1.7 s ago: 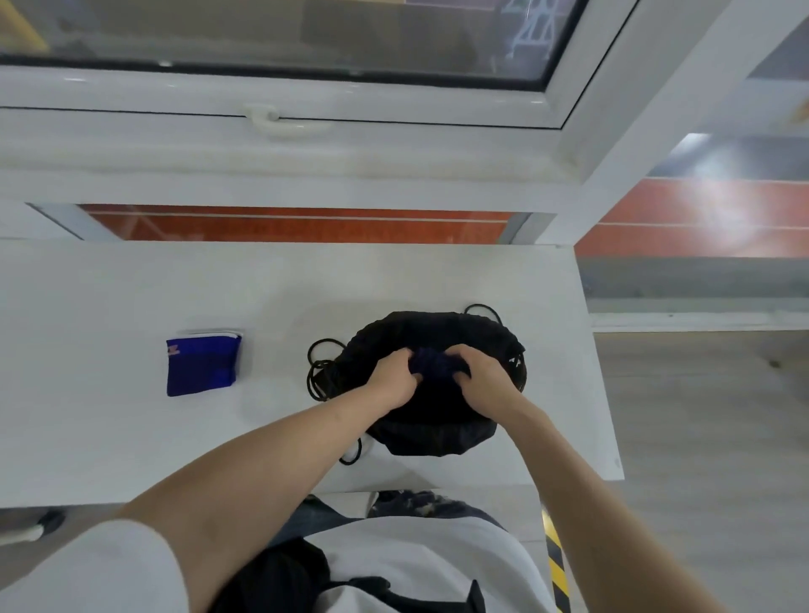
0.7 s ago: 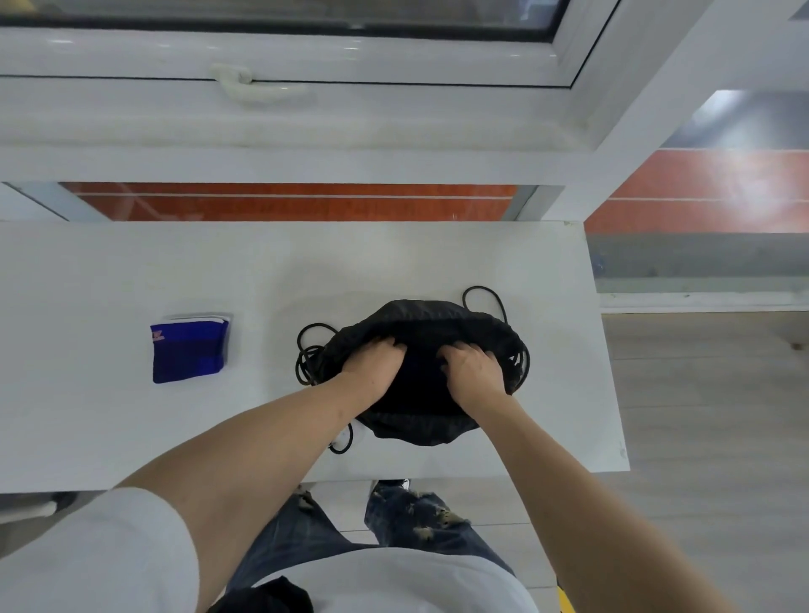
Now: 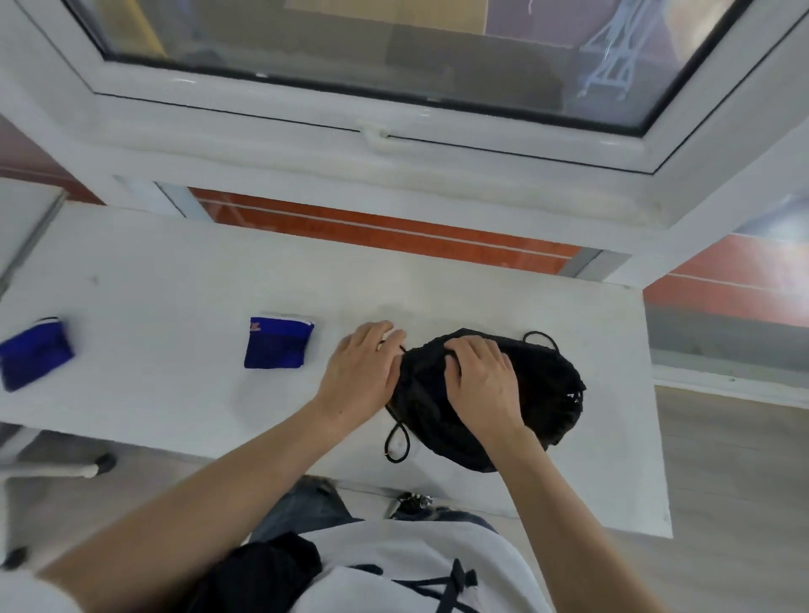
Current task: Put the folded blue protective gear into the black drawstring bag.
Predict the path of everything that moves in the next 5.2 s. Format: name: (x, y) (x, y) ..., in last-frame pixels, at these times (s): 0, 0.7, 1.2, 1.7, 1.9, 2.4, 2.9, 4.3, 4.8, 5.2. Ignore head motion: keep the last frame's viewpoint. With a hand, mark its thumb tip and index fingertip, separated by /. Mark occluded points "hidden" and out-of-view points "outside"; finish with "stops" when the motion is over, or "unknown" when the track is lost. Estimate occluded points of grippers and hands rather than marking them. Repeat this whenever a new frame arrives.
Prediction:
folded blue protective sleeve: (278, 343) (278, 343) (165, 354) (123, 362) (124, 364) (98, 361) (145, 316) (519, 395) (604, 434) (604, 434)
folded blue protective sleeve: (34, 354) (34, 354) (34, 354) (34, 352) (52, 369) (70, 363) (161, 298) (449, 334) (492, 347) (505, 356)
left hand: (395, 355)/(399, 335) (181, 359)/(186, 344) (83, 373)/(90, 360) (21, 362)/outside (48, 370)/(22, 340) (54, 359)/(37, 349) (133, 306)/(141, 294) (427, 343)/(423, 325) (469, 343)/(469, 318) (457, 344)/(437, 317)
right hand: (455, 357)/(453, 347) (271, 347)/(275, 328) (171, 363)/(176, 344) (139, 364)/(146, 331) (141, 364)/(155, 336) (132, 351)/(144, 342) (223, 310)/(227, 305) (512, 382)/(497, 374) (504, 355)/(512, 311) (527, 353)/(533, 334)

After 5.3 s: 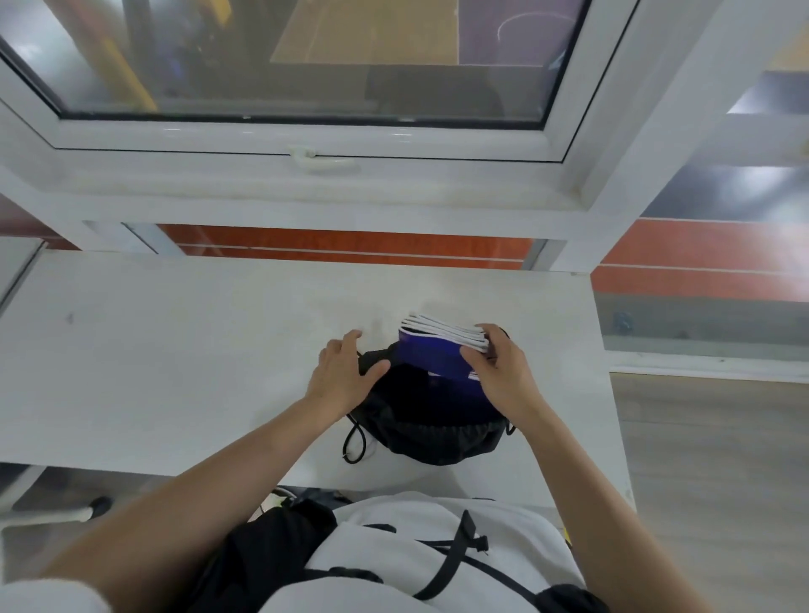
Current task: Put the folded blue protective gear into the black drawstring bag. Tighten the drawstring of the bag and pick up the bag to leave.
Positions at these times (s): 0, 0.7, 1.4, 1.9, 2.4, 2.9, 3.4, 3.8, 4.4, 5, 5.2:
black drawstring bag: (430, 411) (441, 401) (435, 399) (430, 394) (426, 394) (423, 370) (428, 354) (422, 352) (422, 349) (425, 358) (423, 357)
folded blue protective sleeve: (439, 346) (417, 376) (398, 371) (402, 367) (403, 373) (403, 373) hidden hidden hidden hidden hidden
left hand: (384, 360)/(356, 332) (357, 361)/(362, 365) (352, 346)/(359, 350) (355, 333)/(357, 333) (345, 335)/(349, 346) (313, 304)/(328, 324) (286, 274)/(302, 307) (313, 306)/(310, 338) (318, 300)/(330, 323) (303, 318)/(325, 330) (328, 327)/(341, 350)
right hand: (467, 347)/(469, 333) (444, 383)/(439, 370) (429, 380)/(417, 372) (421, 379)/(421, 353) (505, 368)/(516, 352) (521, 318)/(521, 338) (549, 297)/(544, 311) (521, 316)/(529, 339) (543, 327)/(541, 340) (549, 322)/(545, 339) (540, 345)/(544, 359)

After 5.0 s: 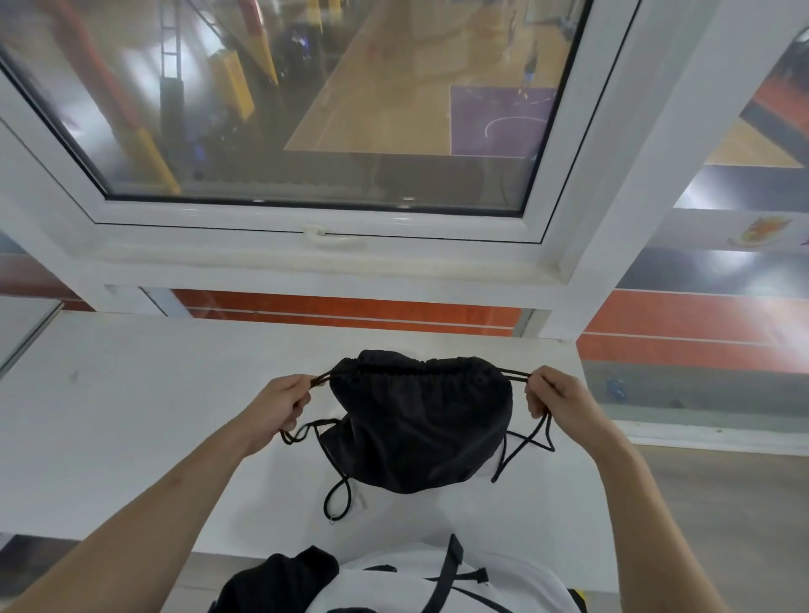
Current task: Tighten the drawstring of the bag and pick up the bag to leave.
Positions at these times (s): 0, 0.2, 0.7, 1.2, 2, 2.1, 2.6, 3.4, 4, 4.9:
black drawstring bag: (420, 421) (418, 420) (419, 418) (414, 416) (407, 433) (403, 435) (395, 425) outside hidden hidden
left hand: (306, 377)/(325, 389) (329, 387)/(340, 408) (336, 368)/(344, 390) (266, 355)/(260, 367) (335, 397)/(332, 391) (332, 403)/(329, 393) (284, 424)/(281, 413) outside unknown
right hand: (535, 384)/(532, 400) (528, 407)/(531, 420) (497, 376)/(508, 395) (560, 361)/(572, 393) (392, 382)/(406, 353) (371, 405)/(386, 357) (362, 392)/(373, 355) outside unknown

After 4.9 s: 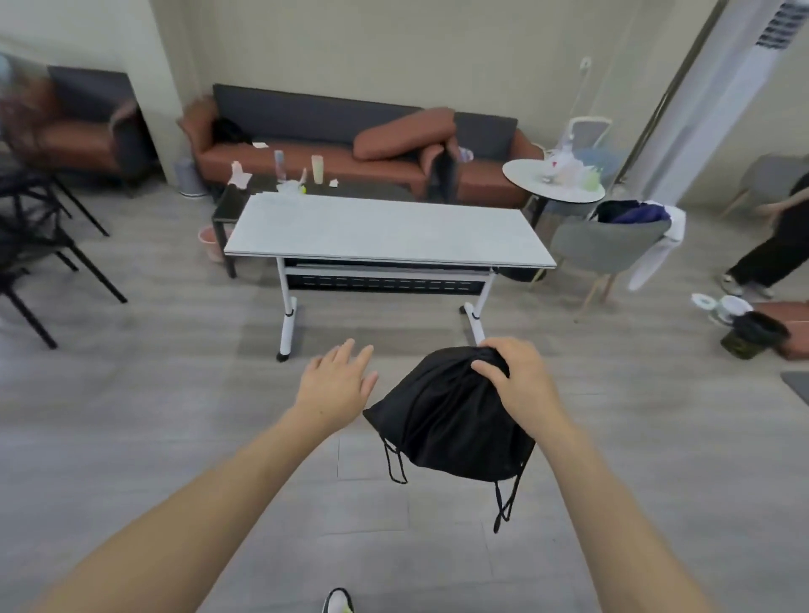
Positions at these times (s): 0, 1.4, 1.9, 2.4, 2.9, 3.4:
black drawstring bag: (453, 415) (475, 123) (455, 166) (450, 191) (449, 187) (455, 173)
left hand: (372, 370)/(368, 346) (438, 137)/(431, 128) (431, 152)/(426, 148) (429, 167)/(423, 163) (427, 161)/(421, 157) (433, 151)/(427, 148)
right hand: (478, 359)/(479, 351) (482, 87)/(482, 85) (456, 145)/(456, 144) (448, 173)/(447, 174) (451, 167)/(451, 166) (461, 154)/(460, 154)

